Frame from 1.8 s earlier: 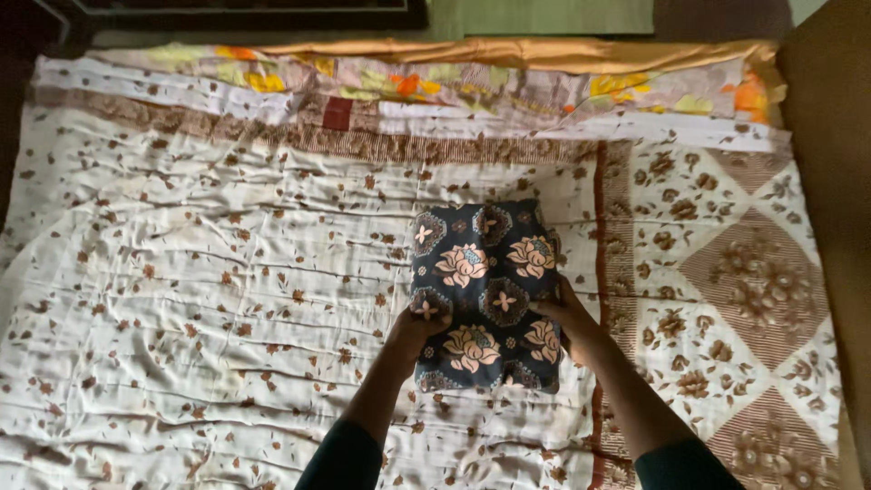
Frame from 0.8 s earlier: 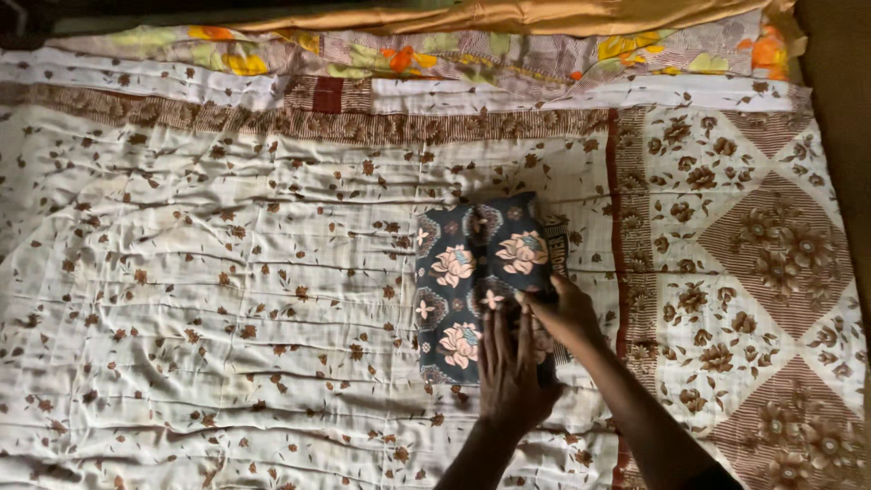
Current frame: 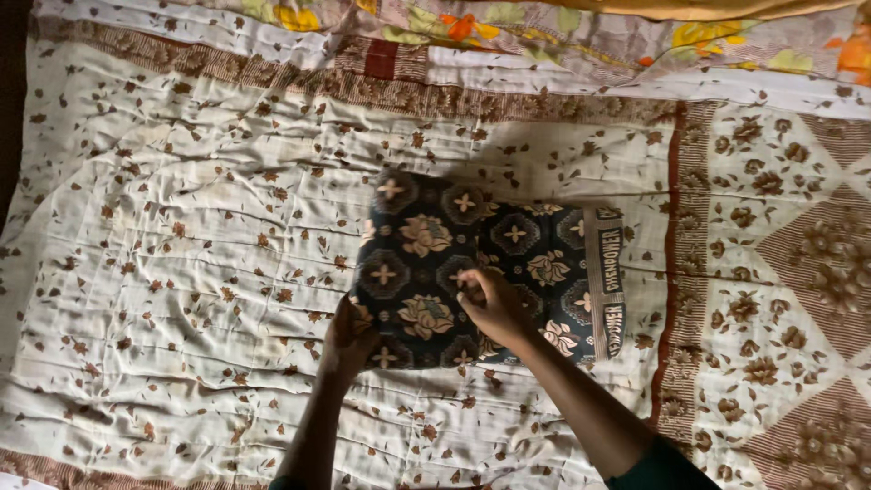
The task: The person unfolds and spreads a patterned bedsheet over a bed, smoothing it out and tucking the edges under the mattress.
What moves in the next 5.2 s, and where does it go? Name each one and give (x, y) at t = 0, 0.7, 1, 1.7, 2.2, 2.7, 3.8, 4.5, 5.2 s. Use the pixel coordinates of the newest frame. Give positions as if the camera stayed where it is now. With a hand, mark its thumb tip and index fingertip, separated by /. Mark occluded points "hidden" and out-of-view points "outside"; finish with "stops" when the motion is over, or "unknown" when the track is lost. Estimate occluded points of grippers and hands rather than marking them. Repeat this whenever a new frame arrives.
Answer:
dark floral patterned bedsheet: (470, 269) (444, 274) (436, 277) (398, 267) (405, 268) (384, 272) (339, 260) (363, 268) (363, 268)
left hand: (378, 330)/(369, 291) (431, 362)/(430, 306) (366, 342)/(354, 305) (258, 333)/(219, 306) (249, 329)/(206, 328) (292, 319)/(257, 295) (207, 342)/(208, 329) (345, 349)/(348, 350) (389, 358)/(395, 356)
right hand: (458, 297)/(461, 280) (428, 296)/(449, 294) (351, 284)/(385, 264) (238, 281)/(263, 263) (318, 274)/(345, 237) (287, 259)/(304, 256) (282, 270)/(280, 268) (398, 352)/(374, 332) (455, 366)/(444, 343)

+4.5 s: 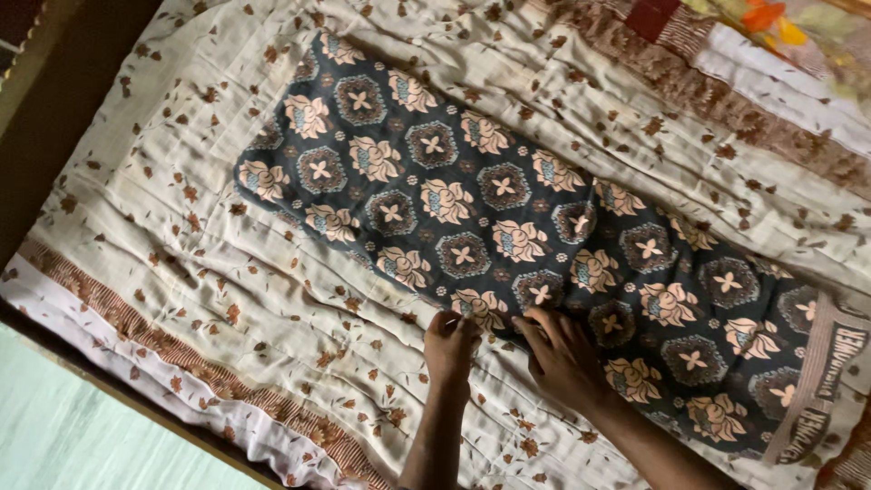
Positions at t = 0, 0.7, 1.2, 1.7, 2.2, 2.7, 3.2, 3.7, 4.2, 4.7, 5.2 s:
dark floral patterned bedsheet: (533, 242) (535, 243) (525, 247) (537, 250) (556, 249) (579, 256) (601, 238) (626, 226) (611, 233) (591, 215) (573, 206)
left hand: (469, 318)/(468, 319) (516, 349)/(516, 348) (552, 372)/(552, 367) (582, 382)/(575, 384) (604, 347)/(596, 358) (638, 293)/(633, 296) (694, 171)/(683, 177) (727, 75)/(709, 85) (701, 145)/(690, 125) (630, 254)/(650, 241) (587, 271)/(613, 220)
right hand: (535, 350)/(520, 317) (600, 395)/(603, 367) (645, 428)/(646, 398) (725, 450)/(729, 422) (768, 439)/(770, 414) (799, 380)/(816, 347) outside outside (797, 199)/(860, 166) (765, 315)/(796, 282) (766, 316)/(764, 297)

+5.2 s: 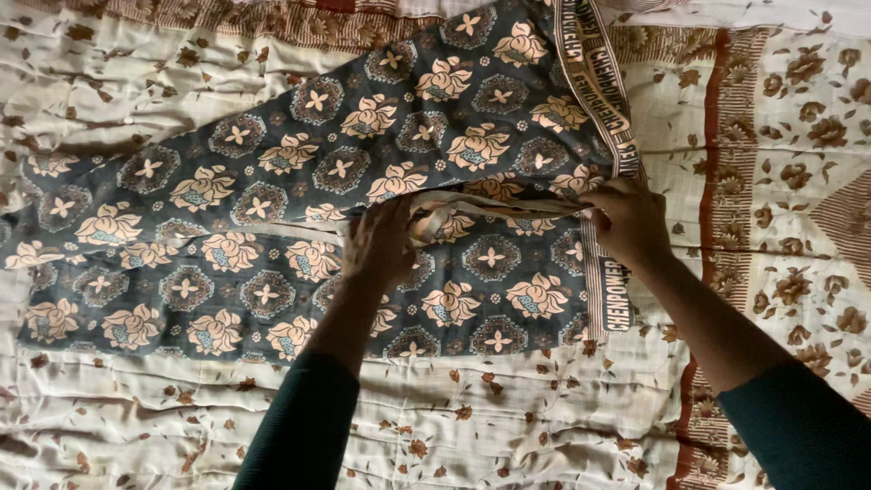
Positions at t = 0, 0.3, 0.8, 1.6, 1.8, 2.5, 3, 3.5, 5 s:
dark floral patterned bedsheet: (357, 201) (354, 200) (351, 209) (351, 216) (351, 216) (351, 216) (351, 216) (351, 216) (320, 210)
left hand: (409, 253)/(406, 195) (389, 245)/(382, 208) (338, 252)/(344, 243) (318, 317)/(323, 307) (291, 329)/(297, 315) (139, 398)/(153, 379) (86, 372)/(99, 350) outside/(11, 297) (55, 226)/(55, 216)
right hand: (593, 214)/(582, 198) (591, 222)/(580, 196) (578, 240)/(571, 229) (551, 322)/(536, 309) (550, 345)/(538, 331) (449, 413)/(434, 395) (344, 377)/(337, 360) (198, 319)/(190, 306) (121, 217)/(74, 150)

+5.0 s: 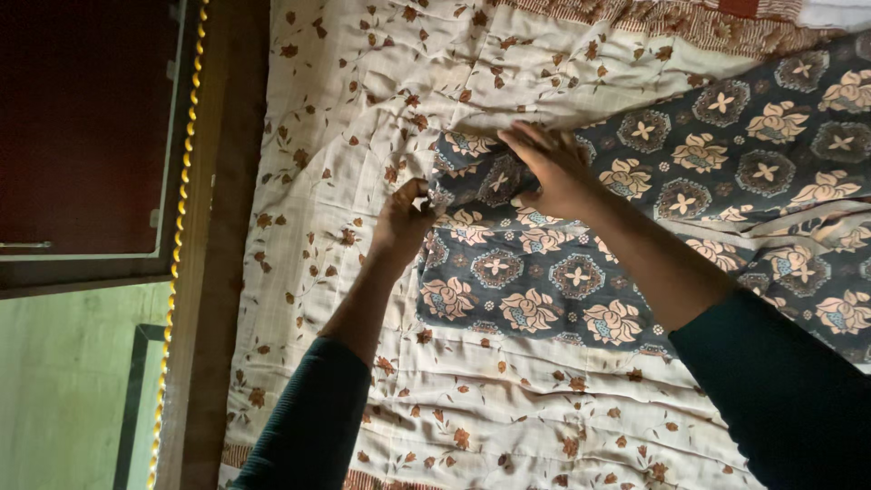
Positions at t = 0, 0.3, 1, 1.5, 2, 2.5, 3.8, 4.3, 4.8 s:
dark floral patterned bedsheet: (708, 211) (715, 203) (721, 187) (698, 191) (692, 179) (702, 196) (728, 213) (735, 222) (746, 249)
left hand: (444, 209)/(442, 199) (436, 166)/(434, 157) (497, 19)/(498, 1) (497, 60)/outside (452, 92)/(459, 70) (485, 208)/(481, 176) (456, 317)/(461, 308) (447, 382)/(455, 377) (416, 437)/(425, 432)
right hand: (518, 205)/(501, 136) (526, 158)/(526, 141) (600, 9)/outside (564, 14)/outside (544, 100)/(543, 51) (563, 216)/(560, 193) (645, 323)/(646, 307) (721, 330)/(714, 316) (684, 434)/(675, 419)

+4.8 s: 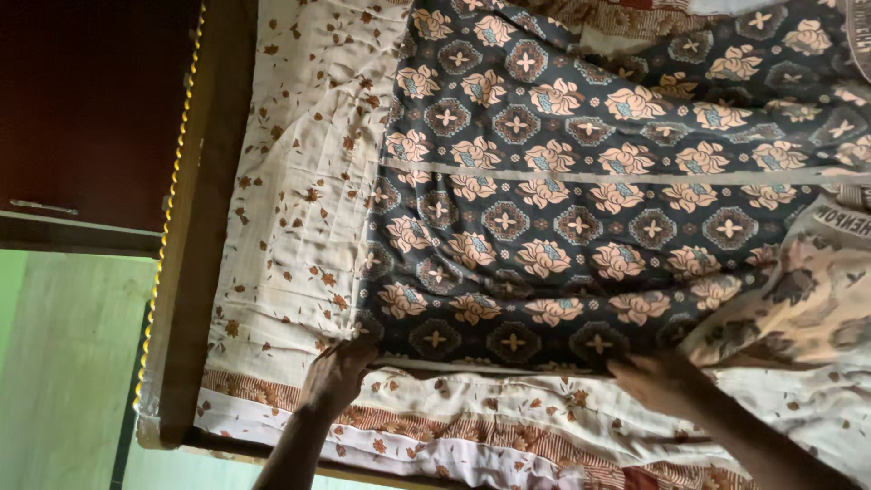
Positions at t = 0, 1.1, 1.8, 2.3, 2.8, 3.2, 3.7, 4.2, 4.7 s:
dark floral patterned bedsheet: (633, 184) (610, 214) stops
left hand: (365, 362)/(373, 358) (354, 380)/(369, 368) (358, 382)/(360, 370) (418, 371)/(419, 359) (472, 381)/(474, 368) (518, 393)/(520, 378) (642, 427)/(638, 412) (768, 419)/(755, 399) (790, 376)/(775, 355)
right hand: (622, 378)/(614, 365) (670, 437)/(665, 409) (669, 396)/(672, 388) (645, 377)/(643, 370) (650, 382)/(647, 374) (708, 412)/(703, 399) (795, 441)/(790, 424) outside/(868, 399) outside/(868, 364)

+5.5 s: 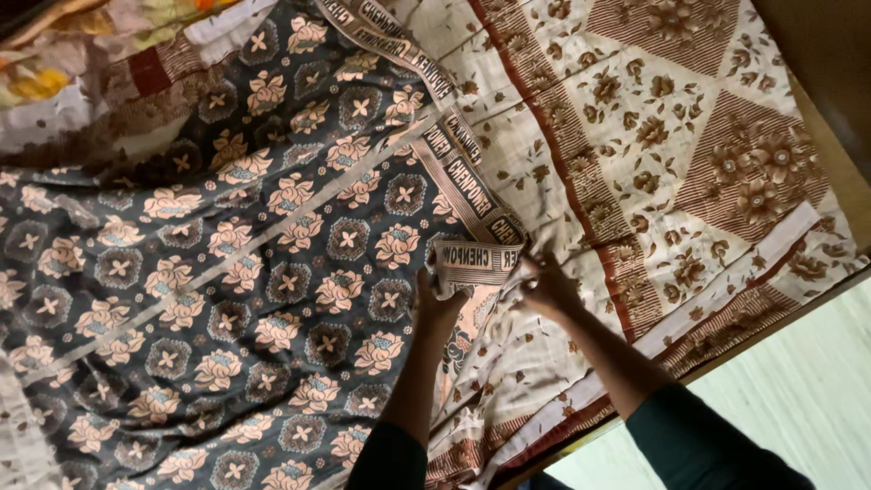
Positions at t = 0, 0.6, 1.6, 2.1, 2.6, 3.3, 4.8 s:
dark floral patterned bedsheet: (231, 265) (242, 275) (264, 290) (271, 293) (284, 294) (313, 259) (448, 241)
left hand: (465, 291)/(439, 269) (454, 290)/(451, 313) (539, 326)/(537, 309) (585, 354)/(595, 339) (592, 358)/(599, 328) (623, 329)/(631, 319) (798, 286)/(802, 266)
right hand: (523, 287)/(522, 251) (531, 265)/(537, 272) (570, 311)/(565, 277) (575, 319)/(563, 321) (586, 322)/(591, 327) (626, 315)/(620, 315) (786, 257)/(772, 264)

